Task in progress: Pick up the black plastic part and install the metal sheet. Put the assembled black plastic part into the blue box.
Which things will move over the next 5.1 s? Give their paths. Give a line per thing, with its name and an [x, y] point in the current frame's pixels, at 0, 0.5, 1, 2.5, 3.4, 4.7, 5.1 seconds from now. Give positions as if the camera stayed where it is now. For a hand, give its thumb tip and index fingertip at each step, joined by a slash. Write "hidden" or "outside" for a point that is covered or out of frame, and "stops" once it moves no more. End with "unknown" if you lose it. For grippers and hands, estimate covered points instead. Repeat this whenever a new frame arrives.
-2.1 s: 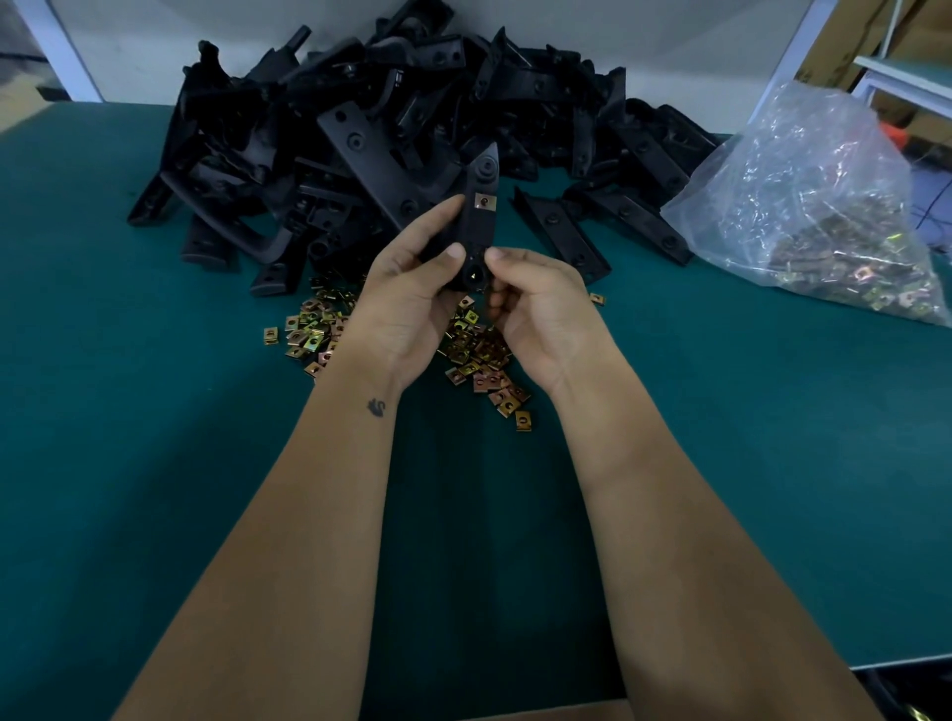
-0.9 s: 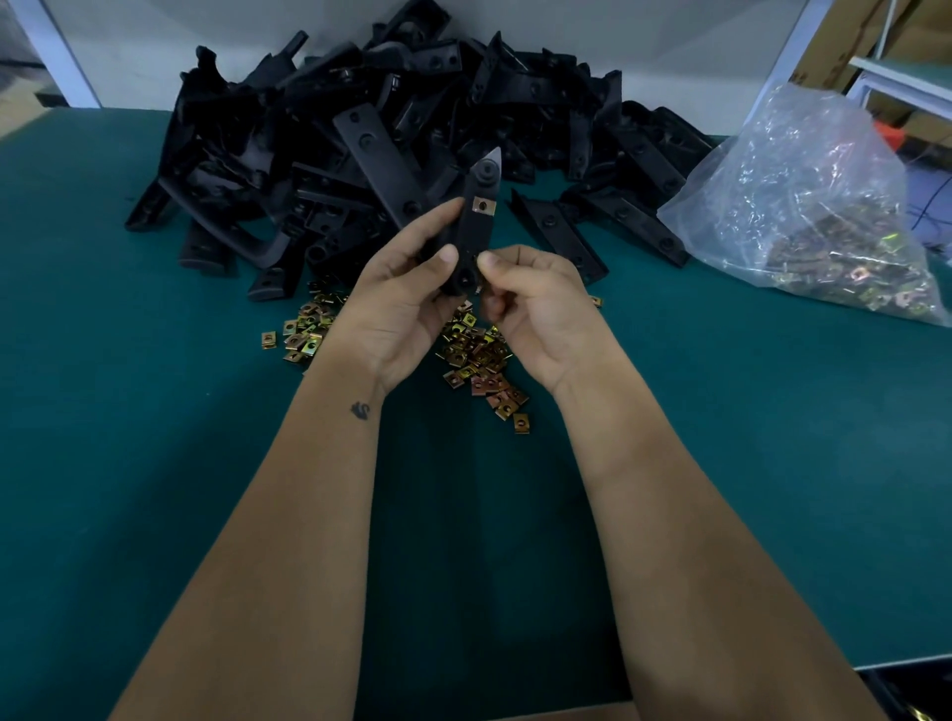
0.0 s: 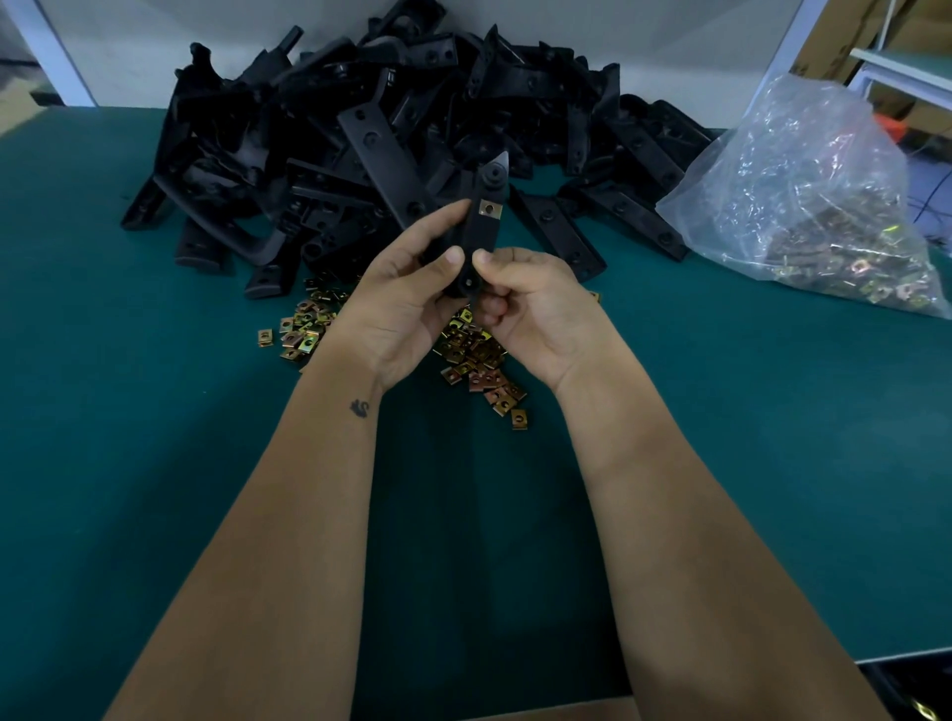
black plastic angled bracket: [442, 223] [434, 221] [403, 215] [441, 240] [645, 239] outside outside
small brass metal clip: [479, 262] [474, 248] [468, 237] [528, 218] [750, 216] hidden hidden
left hand: [462, 255]/[473, 210] [457, 252]/[464, 204] [440, 245]/[439, 192] [449, 234]/[447, 215] [633, 234]/[633, 228] outside outside
right hand: [469, 267]/[495, 280] [466, 247]/[477, 267] [445, 237]/[466, 253] [503, 220]/[496, 240] [656, 248]/[653, 242] outside unknown

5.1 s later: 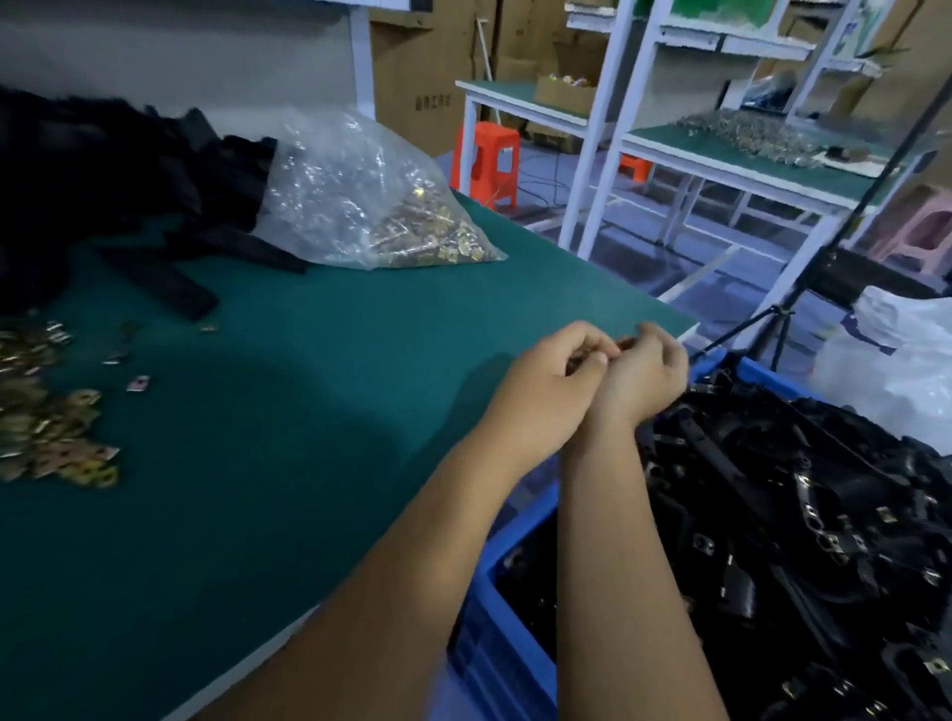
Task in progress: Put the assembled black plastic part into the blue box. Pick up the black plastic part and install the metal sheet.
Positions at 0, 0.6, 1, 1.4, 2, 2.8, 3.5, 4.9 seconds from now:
black plastic angled bracket: [161, 279] [161, 279] [144, 279] outside outside outside outside outside
small brass metal clip: hidden hidden hidden [137, 386] [137, 386] [128, 386] [14, 318] outside
left hand: [592, 357]/[619, 360] [137, 352]/[171, 330] [89, 345]/[114, 330] outside outside outside outside outside

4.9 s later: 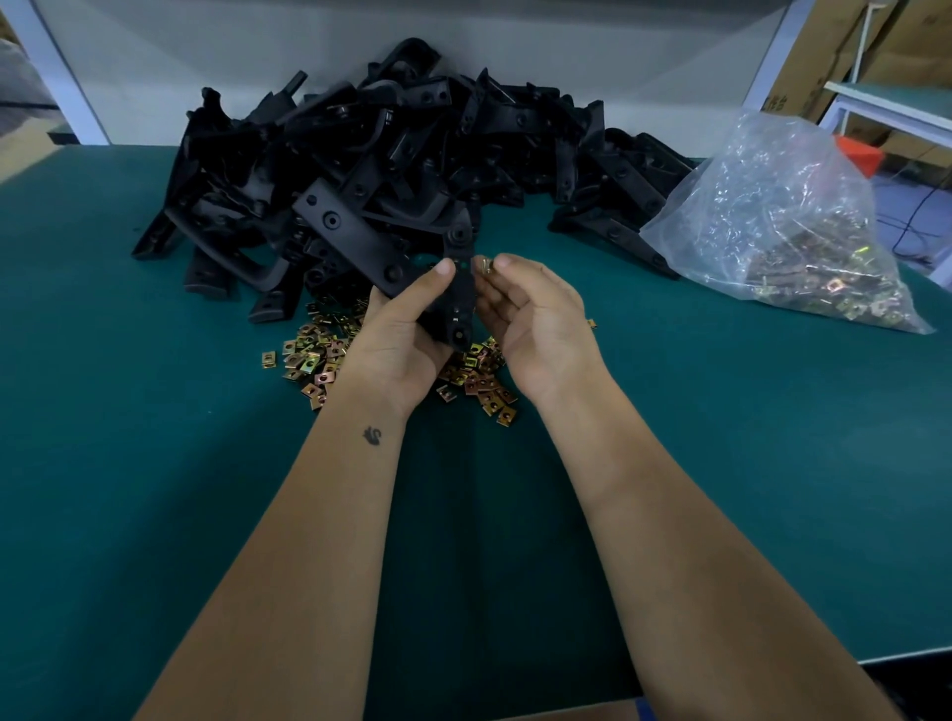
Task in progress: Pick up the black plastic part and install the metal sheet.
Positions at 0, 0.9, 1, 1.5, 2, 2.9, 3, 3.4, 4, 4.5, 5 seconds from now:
black plastic angled bracket: [399, 272] [399, 267] [399, 267] [403, 267] [383, 253] [364, 264] [364, 264] [369, 262] [378, 253] [388, 254] [390, 254]
small brass metal clip: [485, 265] [472, 273] [474, 273] [475, 277] [455, 249] [433, 255] [431, 253] [432, 234] [443, 220] [455, 229] [453, 231]
small brass metal clip: hidden hidden hidden hidden hidden [466, 299] [474, 287] [488, 260] [481, 273] [476, 278] [469, 281]
left hand: [455, 268]/[436, 254] [464, 276]/[424, 243] [467, 277]/[427, 242] [476, 283]/[429, 245] [451, 258]/[413, 235] [425, 263]/[393, 248] [422, 262]/[391, 248] [433, 283]/[401, 248] [425, 272]/[427, 257] [432, 276]/[437, 254] [427, 270]/[435, 254]
right hand: [486, 267]/[493, 266] [472, 276]/[468, 279] [474, 274]/[471, 279] [470, 282]/[468, 287] [471, 262]/[452, 271] [470, 314]/[454, 299] [486, 296]/[469, 278] [485, 279]/[493, 244] [484, 279]/[475, 262] [476, 282]/[465, 266] [468, 288]/[462, 277]

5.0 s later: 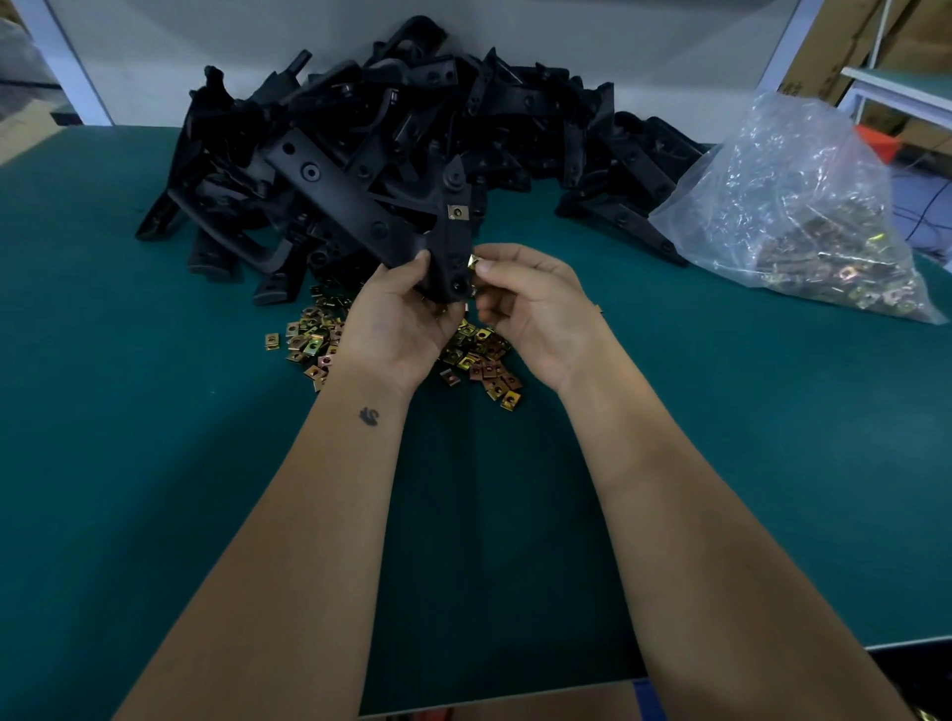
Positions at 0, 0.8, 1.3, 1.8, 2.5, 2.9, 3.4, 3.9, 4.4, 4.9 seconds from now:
black plastic angled bracket: [394, 235] [412, 220] [412, 221] [421, 222] [396, 235] [395, 239] [393, 242] [405, 247] [456, 231] [605, 248]
small brass metal clip: [458, 213] [478, 211] [480, 214] [487, 219] [461, 204] [463, 204] [452, 198] [458, 189] [481, 170] [628, 179]
small brass metal clip: [474, 263] [478, 265] [475, 264] [471, 262] [485, 250] [484, 250] [481, 244] [493, 230] [520, 195] [676, 196]
left hand: [431, 252]/[440, 236] [439, 222]/[454, 219] [443, 223]/[457, 233] [451, 234]/[460, 237] [446, 265]/[455, 248] [447, 262]/[456, 249] [444, 264]/[454, 252] [414, 238]/[427, 223] [416, 242]/[433, 232] [552, 242]/[552, 259]
right hand: [473, 271]/[467, 259] [468, 271]/[469, 268] [465, 267]/[490, 280] [464, 265]/[497, 286] [455, 255]/[471, 261] [460, 251]/[475, 276] [454, 247]/[480, 243] [474, 239]/[490, 223] [508, 234]/[502, 238] [625, 249]/[629, 265]

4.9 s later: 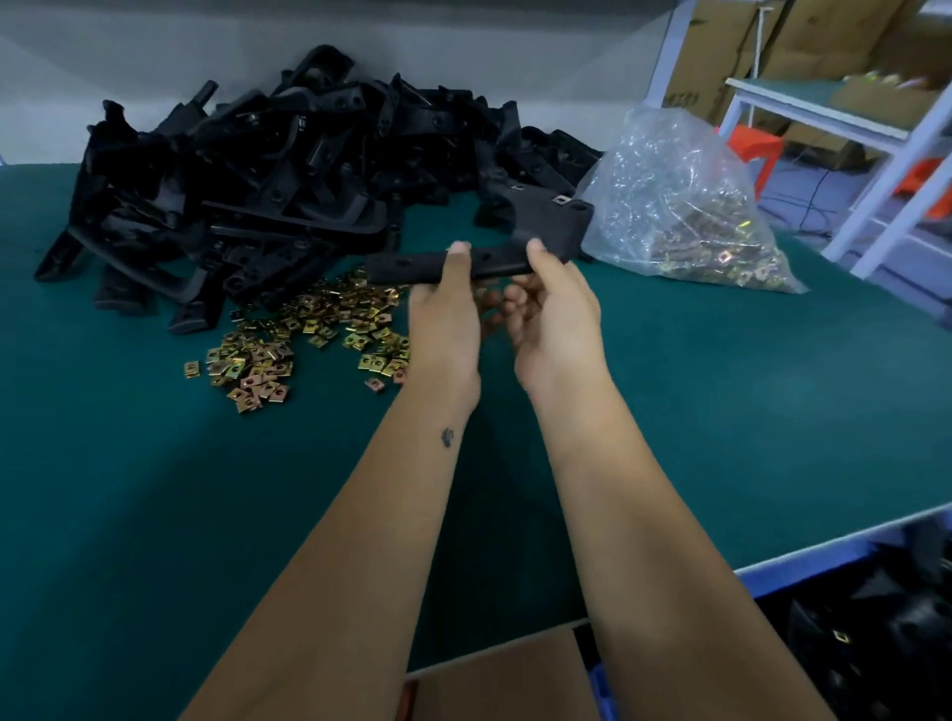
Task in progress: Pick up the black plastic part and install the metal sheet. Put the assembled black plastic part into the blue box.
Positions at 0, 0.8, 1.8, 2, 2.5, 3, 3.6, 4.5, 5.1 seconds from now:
black plastic angled bracket: [506, 250] outside outside outside hidden hidden hidden hidden hidden
black plastic angled bracket: [309, 224] [309, 224] [309, 224] [309, 224] [309, 224] [301, 219] [309, 230] [320, 220] [261, 238]
left hand: [459, 248]/[463, 264] outside outside [800, 320]/[865, 299] [351, 276]/[375, 267] [361, 288]/[384, 279] [361, 291]/[381, 274] [362, 259]/[366, 236] [314, 263]/[308, 246]
right hand: [524, 249]/[528, 263] outside outside [858, 286]/[860, 261] [416, 256]/[397, 243] [367, 253]/[356, 230] [369, 239]/[359, 229] [367, 275]/[367, 269] [390, 310]/[391, 301]

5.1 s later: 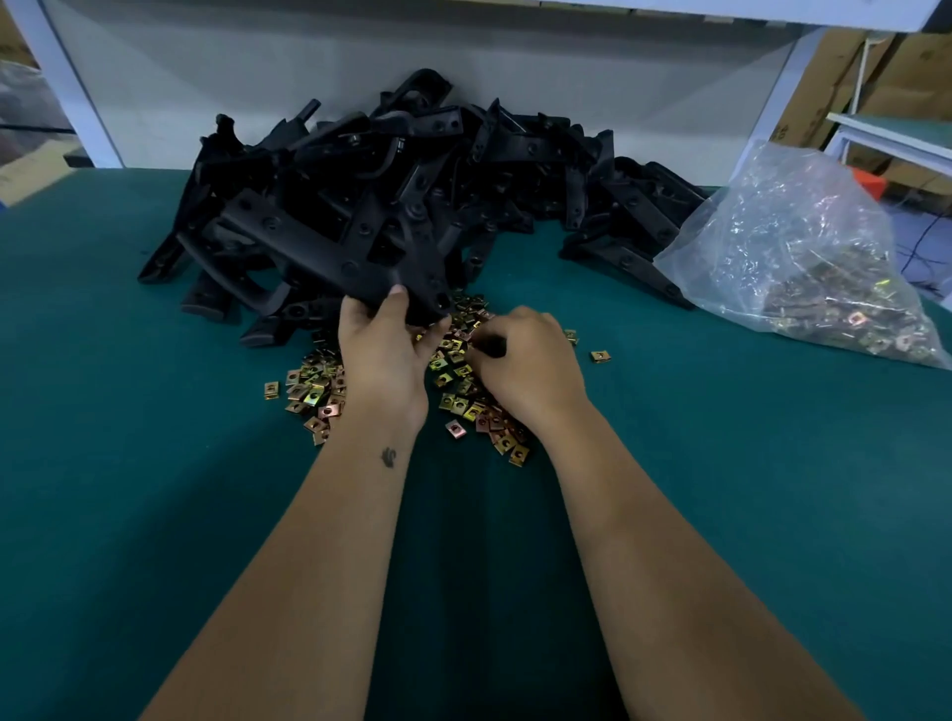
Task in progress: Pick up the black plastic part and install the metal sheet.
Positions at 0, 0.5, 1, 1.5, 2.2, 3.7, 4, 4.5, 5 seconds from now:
black plastic angled bracket: [364, 272] [381, 274] [403, 284] [423, 279] [427, 274] [442, 277] stops
small brass metal clip: [473, 342] [499, 318] [503, 293] [484, 301] [482, 302] [509, 290] [507, 291] [503, 294] [497, 292]
left hand: [400, 292]/[396, 273] [411, 292]/[411, 278] [429, 302]/[376, 236] [439, 318]/[484, 301] [493, 311]/[490, 283] [471, 310]/[481, 276] [465, 305]/[475, 274] [472, 311]/[479, 275] [474, 302]/[486, 270]
right hand: [470, 346]/[471, 334] [504, 329]/[490, 310] [505, 303]/[504, 282] [495, 306]/[490, 292] [491, 306]/[485, 297] [508, 299]/[505, 292] [507, 300]/[504, 294] [502, 299]/[500, 297] [490, 291]/[496, 301]

